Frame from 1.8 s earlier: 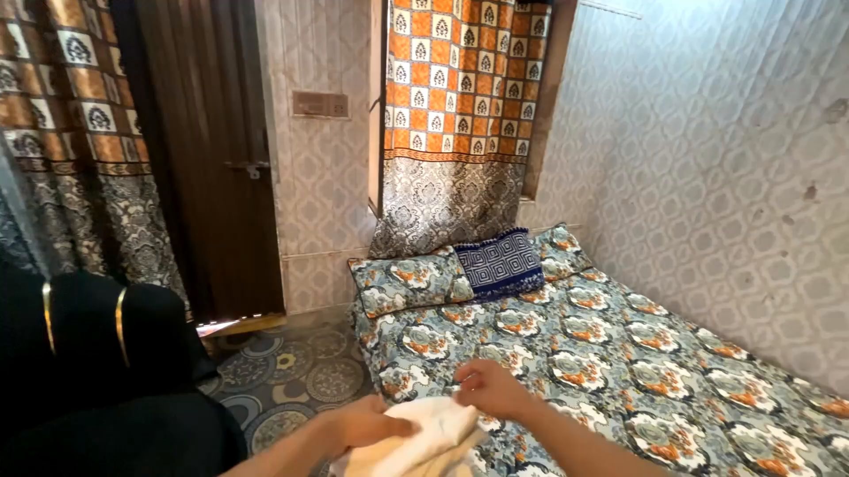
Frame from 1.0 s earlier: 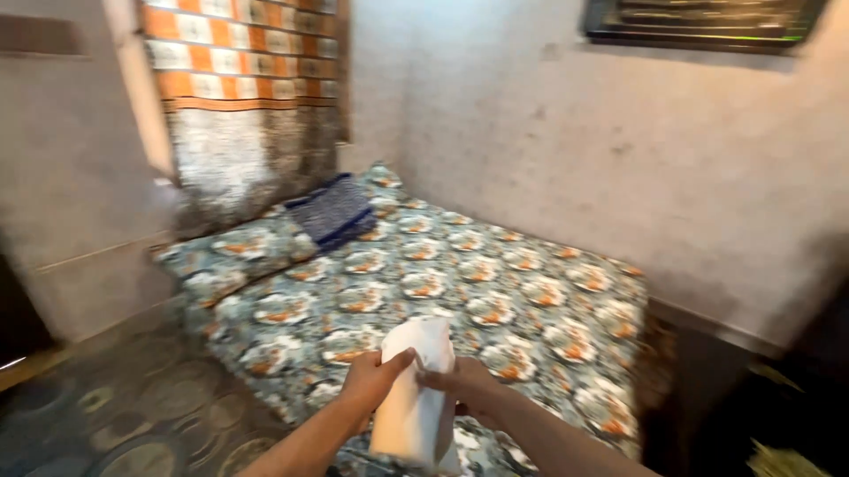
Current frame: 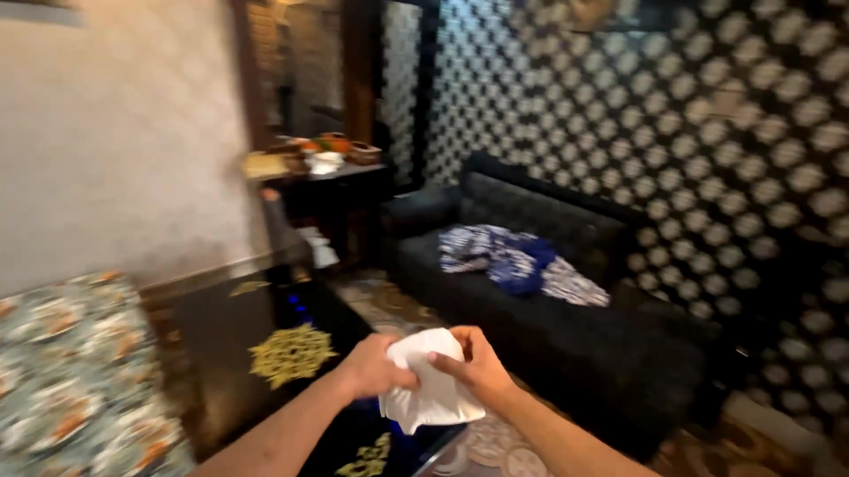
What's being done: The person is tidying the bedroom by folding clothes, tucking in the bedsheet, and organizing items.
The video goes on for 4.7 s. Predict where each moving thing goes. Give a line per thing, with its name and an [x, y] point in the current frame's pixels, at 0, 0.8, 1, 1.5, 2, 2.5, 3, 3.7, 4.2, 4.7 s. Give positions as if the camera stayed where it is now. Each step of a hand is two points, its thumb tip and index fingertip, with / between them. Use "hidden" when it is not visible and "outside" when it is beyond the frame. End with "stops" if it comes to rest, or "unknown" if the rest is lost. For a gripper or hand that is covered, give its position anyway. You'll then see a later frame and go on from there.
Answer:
white folded cloth: [428, 380] [521, 243] [506, 226] [459, 198] [387, 181] [349, 214] [317, 230] [301, 224] [301, 224] hidden
left hand: [413, 386]/[408, 360] [508, 248]/[512, 255] [488, 232]/[493, 240] [444, 208]/[446, 212] [376, 189]/[377, 195] [345, 222]/[343, 224] [309, 232]/[308, 233] [302, 235]/[301, 238] [327, 229]/[331, 233] [384, 214]/[389, 219]
right hand: [435, 354]/[441, 343] [529, 241]/[524, 248] [513, 232]/[510, 234] [462, 205]/[456, 206] [393, 190]/[387, 191] [353, 217]/[349, 219] [321, 231]/[318, 234] [310, 235]/[308, 237] [333, 227]/[328, 236] [388, 211]/[381, 216]

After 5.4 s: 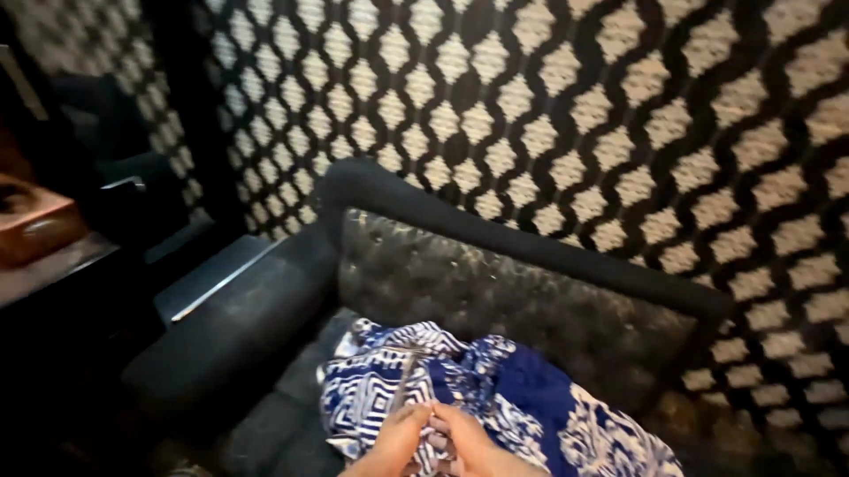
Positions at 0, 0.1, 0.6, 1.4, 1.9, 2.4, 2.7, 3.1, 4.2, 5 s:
blue and white patterned cloth: [478, 397] [478, 397] [493, 391] [470, 392] [411, 359] outside outside outside outside outside
left hand: [425, 401]/[435, 408] [443, 407]/[447, 414] [453, 405]/[424, 401] [447, 380]/[422, 400] [334, 351]/[364, 365] outside outside outside outside outside
right hand: [436, 404]/[426, 409] [458, 405]/[448, 410] [492, 395]/[498, 404] [498, 398]/[509, 413] [431, 335]/[415, 354] [131, 452]/outside outside outside outside outside

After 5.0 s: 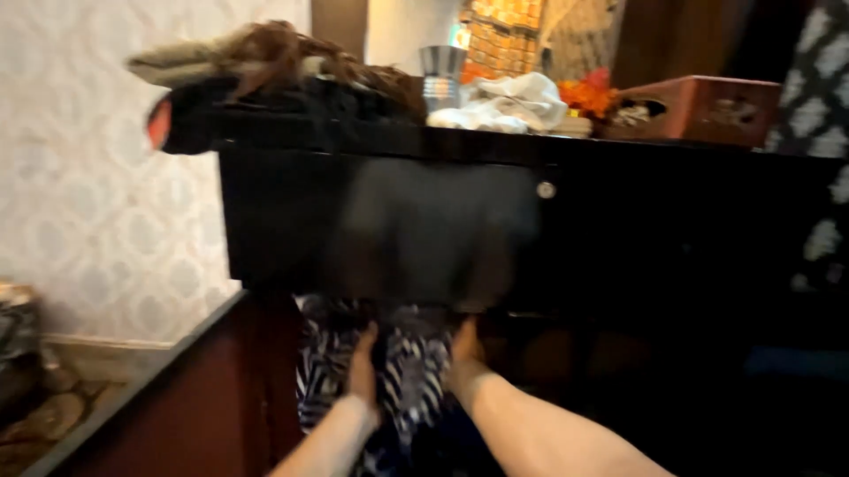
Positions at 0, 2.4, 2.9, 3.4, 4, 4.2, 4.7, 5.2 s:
dark wooden cabinet door: [179, 404] [179, 404] [179, 404] [179, 404] [179, 404] [179, 404] [145, 454] [267, 449]

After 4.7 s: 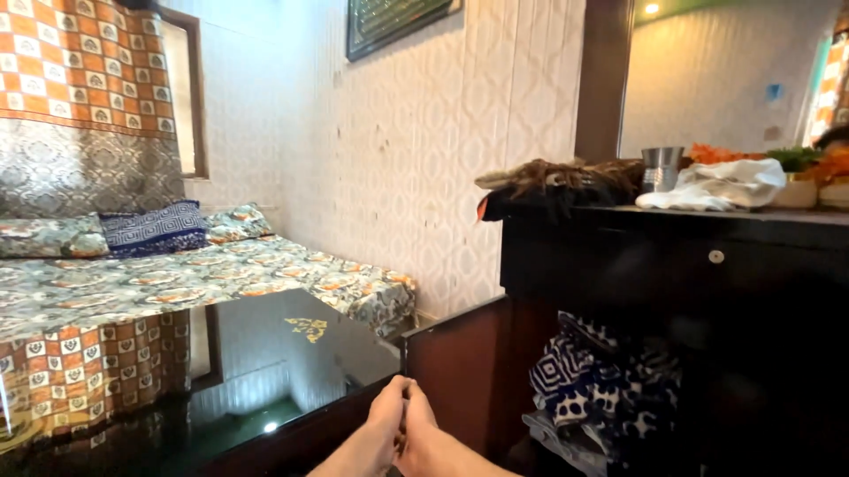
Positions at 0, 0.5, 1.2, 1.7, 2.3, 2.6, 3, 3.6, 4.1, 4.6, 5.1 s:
dark wooden cabinet door: [458, 378] [517, 410] [599, 415] [593, 404] [571, 424] stops
left hand: [403, 379]/[411, 407] [484, 420]/[497, 425] [662, 396]/[681, 423] [656, 394]/[674, 408] [549, 387]/[591, 415] [470, 400]/[505, 423] [440, 293]/[467, 323] [273, 99]/[310, 153] outside outside outside
right hand: [411, 382]/[389, 403] [495, 425]/[488, 427] [671, 401]/[644, 417] [676, 391]/[694, 425] [562, 389]/[537, 406] [492, 389]/[465, 403] [455, 292]/[429, 309] [296, 88]/[257, 117] outside outside outside

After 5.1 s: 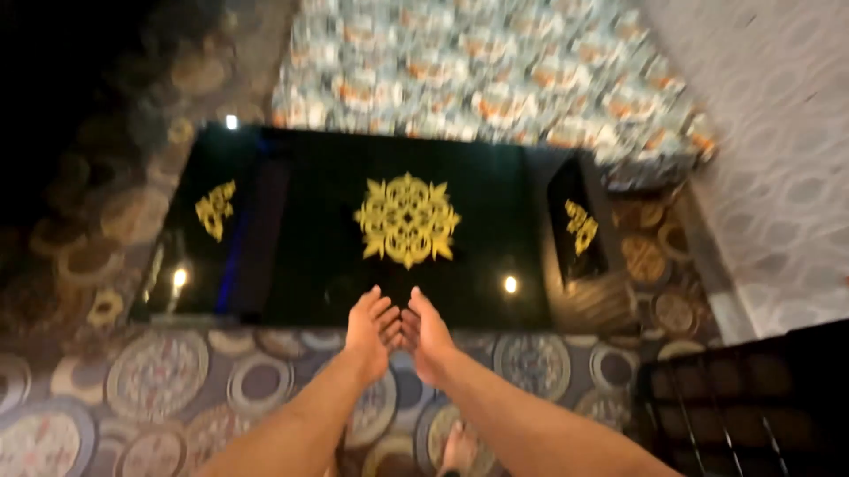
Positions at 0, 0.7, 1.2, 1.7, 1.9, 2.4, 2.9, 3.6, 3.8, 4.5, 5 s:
black coffee table with gold ornaments: [398, 225] [398, 225] [394, 239] [389, 251] [390, 276] [384, 314] [340, 211] stops
left hand: [375, 292]/[389, 300] [352, 324]/[379, 341] [345, 307]/[379, 311] [348, 321]/[377, 324] [338, 363]/[369, 366] [356, 449]/[398, 469] [264, 294]/[314, 297] outside outside outside outside
right hand: [420, 294]/[408, 302] [444, 321]/[417, 348] [434, 300]/[409, 300] [429, 320]/[408, 322] [425, 362]/[406, 363] [419, 440]/[396, 464] [288, 294]/[263, 338] outside outside outside outside

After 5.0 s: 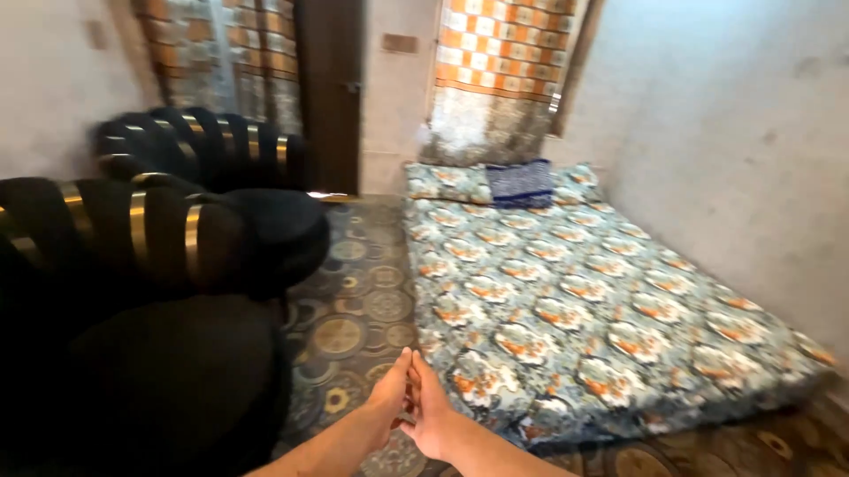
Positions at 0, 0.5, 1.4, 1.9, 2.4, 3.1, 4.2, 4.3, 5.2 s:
floral bedsheet: [584, 305] [584, 305] [584, 305] [584, 305] [497, 308] [499, 298] [506, 331] [511, 337] [503, 367]
left hand: [406, 353]/[418, 386] [452, 297]/[455, 320] [457, 342]/[457, 359] [466, 380]/[468, 396] [479, 382]/[480, 400] [486, 373]/[486, 391] [460, 413]/[464, 427] [462, 414]/[464, 428] [456, 396]/[467, 413]
right hand: [417, 356]/[394, 371] [456, 301]/[444, 313] [461, 340]/[449, 344] [467, 384]/[456, 389] [478, 385]/[469, 389] [485, 377]/[478, 379] [472, 415]/[466, 422] [473, 419]/[466, 425] [484, 436]/[470, 437]

